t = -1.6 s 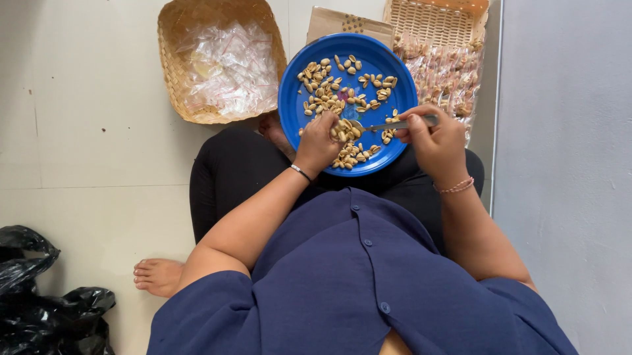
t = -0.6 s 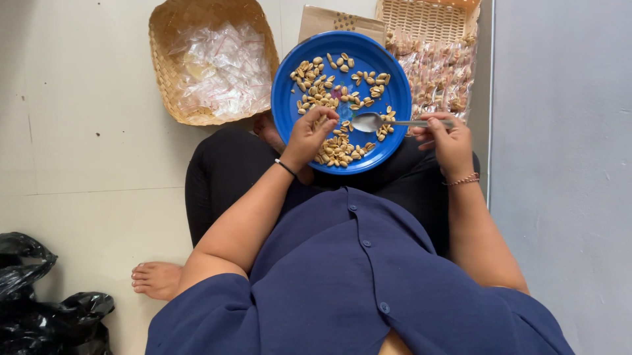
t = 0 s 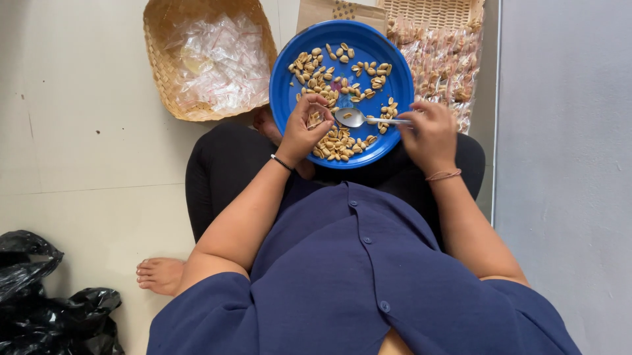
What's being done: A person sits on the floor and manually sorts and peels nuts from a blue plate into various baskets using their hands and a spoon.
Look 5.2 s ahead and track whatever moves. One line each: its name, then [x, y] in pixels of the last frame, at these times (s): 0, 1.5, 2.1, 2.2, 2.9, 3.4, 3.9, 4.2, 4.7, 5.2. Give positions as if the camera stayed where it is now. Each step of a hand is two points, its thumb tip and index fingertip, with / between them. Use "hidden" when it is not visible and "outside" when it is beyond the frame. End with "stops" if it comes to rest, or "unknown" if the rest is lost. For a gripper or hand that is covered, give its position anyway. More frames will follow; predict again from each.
metal spoon: [373, 120] [398, 129] stops
small clear plastic bag of nuts: [316, 118] [355, 131] [365, 125] [367, 125] [372, 121] [366, 128] [369, 129] [368, 127] [369, 125] [501, 18]
left hand: [334, 120]/[328, 102] [336, 123]/[363, 72] [368, 136]/[373, 113] [370, 139]/[374, 111] [371, 133]/[370, 111] [371, 133]/[371, 118] [376, 129]/[375, 119] [375, 128]/[375, 122] [376, 140]/[372, 103] [367, 123]/[361, 91]
right hand: [398, 125]/[400, 120] [391, 155]/[390, 138] [377, 126]/[378, 118] [378, 125]/[382, 120] [384, 124]/[386, 119] [379, 129]/[380, 127] [377, 133]/[381, 131] [376, 134]/[381, 123] [387, 124]/[389, 123] [514, 17]/[516, 21]

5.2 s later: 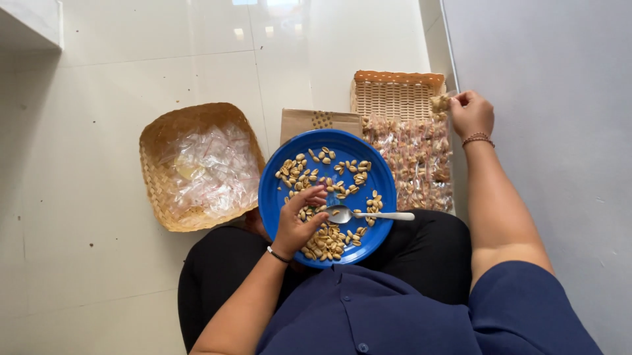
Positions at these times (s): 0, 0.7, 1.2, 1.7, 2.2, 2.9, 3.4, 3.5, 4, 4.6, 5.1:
small clear plastic bag of nuts: [441, 103] [438, 118] [432, 126] stops
small empty clear plastic bag: hidden hidden hidden [210, 161] [214, 162] [210, 172] [232, 175] [260, 179] [324, 216] [339, 213] [340, 210]
left hand: [331, 212]/[323, 184] [329, 208]/[323, 183] [298, 197]/[295, 180] [238, 177]/[225, 164] [219, 174]/[221, 170] [199, 170]/[200, 169] [224, 168]/[225, 170] [251, 173]/[250, 173] [325, 210]/[323, 205] [336, 204]/[338, 205] [334, 204]/[334, 206]
right hand: [452, 101]/[454, 104] [443, 116]/[443, 119] [444, 114]/[449, 113] [423, 202]/[425, 200] [422, 199]/[423, 199] [421, 199]/[421, 200] [424, 198]/[422, 195] [411, 200]/[409, 196] [337, 210]/[336, 208] [343, 211]/[348, 214] [349, 204]/[340, 206]

